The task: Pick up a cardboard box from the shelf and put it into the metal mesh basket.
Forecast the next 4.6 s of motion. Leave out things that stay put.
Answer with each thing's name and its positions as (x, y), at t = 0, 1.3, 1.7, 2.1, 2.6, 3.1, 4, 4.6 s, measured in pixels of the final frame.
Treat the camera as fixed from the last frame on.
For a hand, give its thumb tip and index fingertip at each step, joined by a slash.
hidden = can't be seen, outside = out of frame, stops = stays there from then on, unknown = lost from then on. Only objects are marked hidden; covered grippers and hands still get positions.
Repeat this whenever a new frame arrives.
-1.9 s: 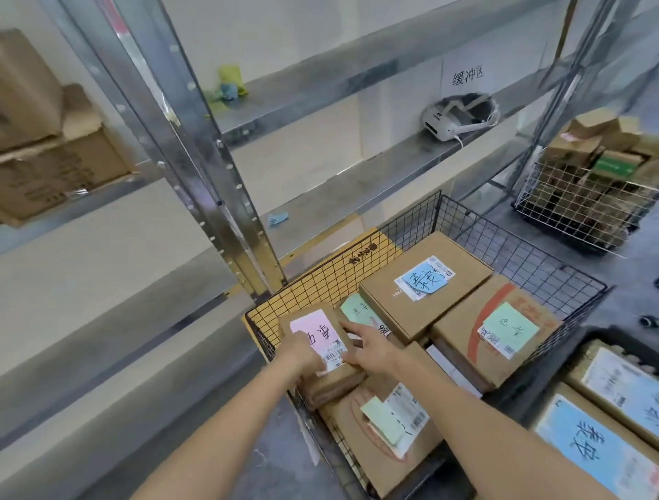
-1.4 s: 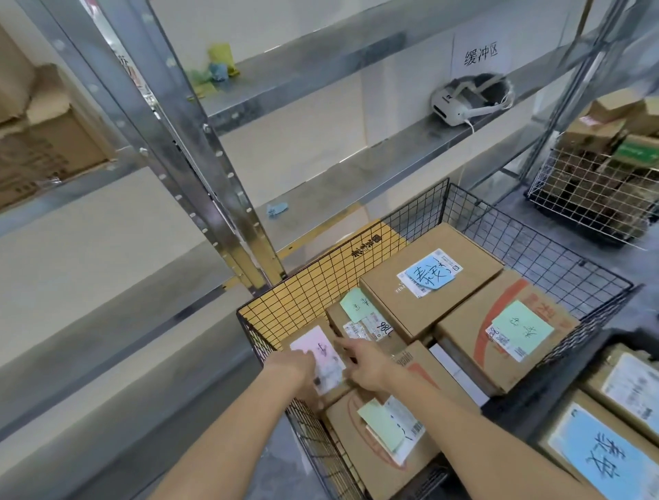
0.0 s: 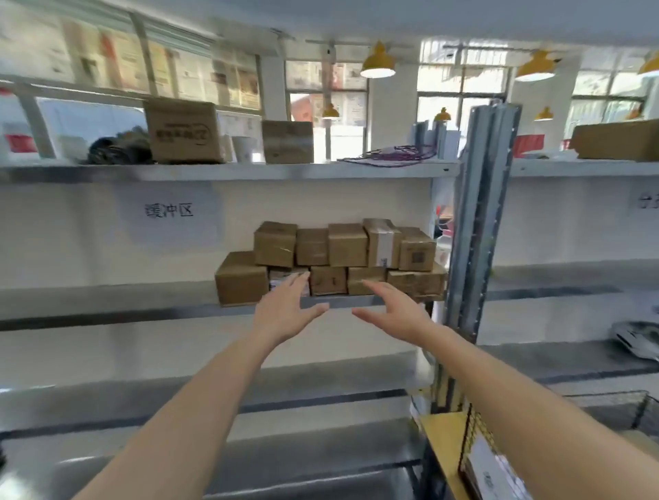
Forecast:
cardboard box with pale green note: (275, 243) (256, 236) (245, 230) (198, 221) (156, 232) (203, 259) (551, 356) outside
left hand: (330, 301)/(307, 268) (246, 226)/(245, 230) (236, 224)/(246, 233) (201, 226)/(206, 221) (168, 232)/(183, 223) (215, 264)/(240, 245) (531, 330)/(535, 305) outside
right hand: (352, 308)/(361, 278) (261, 224)/(281, 229) (255, 228)/(269, 221) (222, 231)/(236, 217) (185, 245)/(213, 239) (223, 267)/(272, 264) (593, 371)/outside outside

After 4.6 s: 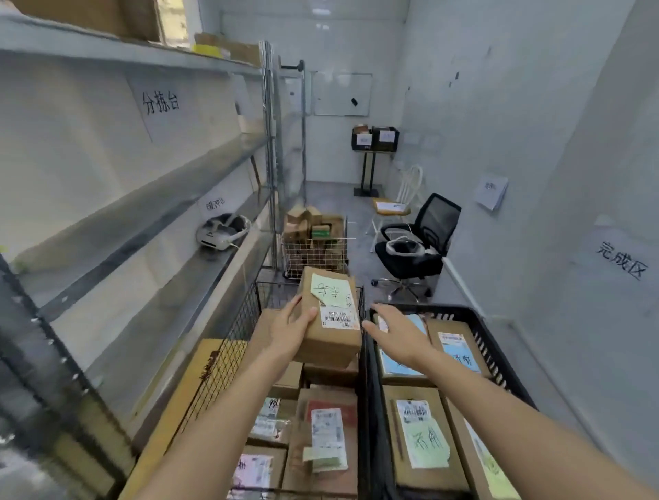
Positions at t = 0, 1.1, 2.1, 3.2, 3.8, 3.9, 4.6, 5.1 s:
cardboard box with pale green note: (329, 314) (342, 318) stops
left hand: (313, 307)/(301, 293) (334, 311)/(319, 307) (12, 475)/outside unknown
right hand: (364, 319)/(372, 301) (348, 328)/(358, 306) (125, 394)/(109, 311) unknown

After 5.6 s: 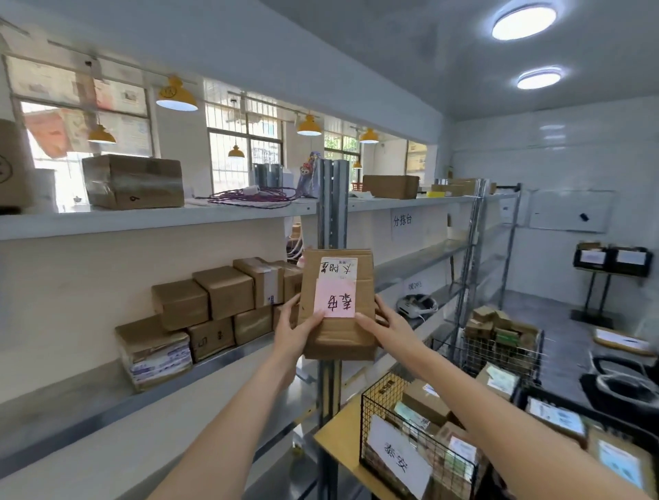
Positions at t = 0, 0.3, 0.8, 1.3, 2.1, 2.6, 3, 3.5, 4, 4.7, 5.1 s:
large cardboard box with pink and white label: (338, 304) (370, 311) (424, 320) (433, 323) (446, 358) (452, 371) (453, 373) (451, 365) stops
left hand: (328, 310)/(303, 294) (354, 314)/(336, 298) (410, 315)/(395, 303) (444, 322)/(409, 313) (433, 340)/(420, 334) (439, 358)/(431, 349) (441, 358)/(435, 349) (440, 350)/(436, 334) (423, 305)/(413, 288) (290, 274)/(269, 257) (177, 290)/(152, 278)
right hand: (353, 315)/(367, 291) (384, 316)/(402, 292) (441, 320)/(452, 305) (458, 329)/(475, 334) (460, 350)/(476, 352) (462, 369)/(475, 363) (464, 370)/(474, 363) (456, 359)/(470, 348) (434, 309)/(441, 293) (309, 275)/(305, 257) (206, 290)/(204, 270)

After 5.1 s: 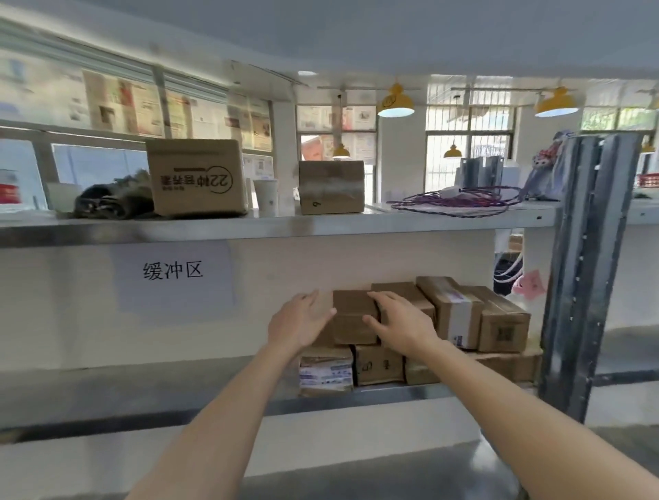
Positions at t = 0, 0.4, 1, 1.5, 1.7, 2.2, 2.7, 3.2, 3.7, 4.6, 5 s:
small cardboard box with mint green note: (353, 316) (346, 315) (336, 315) (329, 299) (325, 296) (352, 296) (418, 297) outside outside outside outside
left hand: (336, 306)/(318, 287) (330, 309)/(320, 299) (319, 308)/(319, 303) (311, 299)/(307, 289) (315, 299)/(311, 297) (328, 293)/(323, 281) (410, 305)/(394, 286) (637, 367)/(594, 332) outside outside outside
right hand: (365, 313)/(369, 288) (350, 315)/(361, 302) (329, 311)/(338, 305) (333, 309)/(338, 288) (328, 302)/(334, 286) (354, 310)/(367, 289) (418, 306)/(451, 284) outside outside outside outside

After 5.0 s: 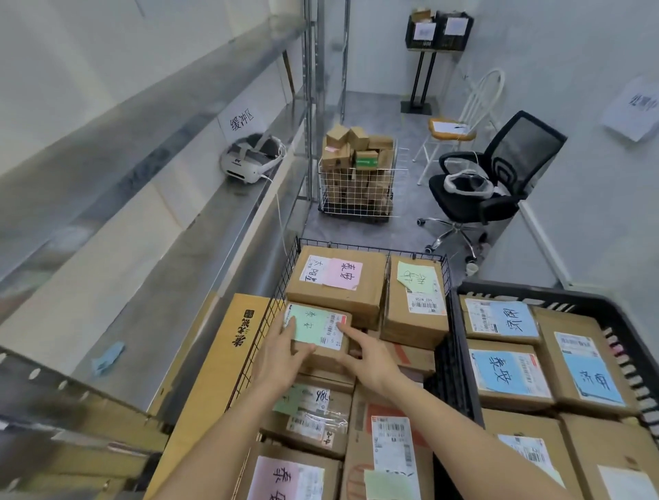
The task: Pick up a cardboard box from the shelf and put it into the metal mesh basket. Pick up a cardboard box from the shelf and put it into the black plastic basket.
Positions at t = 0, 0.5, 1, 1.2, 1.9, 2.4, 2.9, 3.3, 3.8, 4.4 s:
left hand: (315, 341)/(291, 311) (324, 334)/(295, 299) outside unknown
right hand: (339, 356)/(341, 324) (348, 334)/(347, 303) outside/(238, 347) unknown

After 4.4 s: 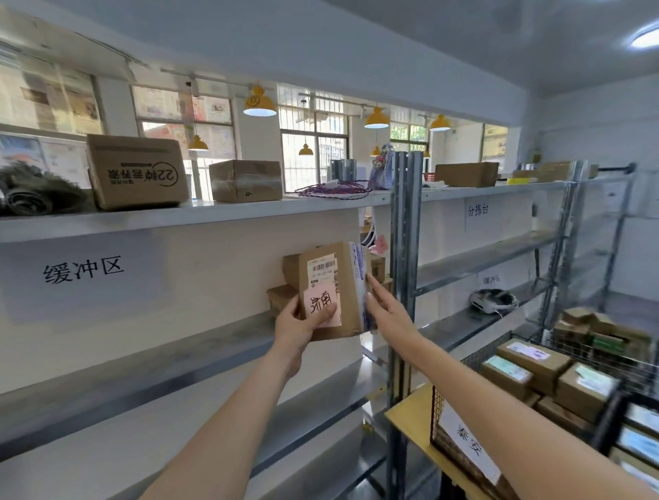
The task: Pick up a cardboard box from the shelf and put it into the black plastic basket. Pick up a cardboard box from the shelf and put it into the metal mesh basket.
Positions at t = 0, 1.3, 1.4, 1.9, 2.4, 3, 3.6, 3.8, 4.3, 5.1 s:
cardboard box with blue-and-white tape: (335, 291) outside outside outside outside outside outside outside hidden hidden
plain brown cardboard box: (291, 270) (291, 270) (291, 270) (291, 270) (291, 270) (291, 270) (291, 270) (291, 270) (291, 270) (308, 272)
left hand: (337, 309)/(320, 296) outside/(636, 356) outside outside outside outside (619, 336)/(580, 301) (542, 313)/(506, 280) (358, 282)/(333, 260) (296, 268)/(282, 260)
right hand: (364, 292)/(366, 272) outside outside outside outside outside outside (575, 317)/(576, 285) (387, 287)/(387, 262) (312, 265)/(319, 252)

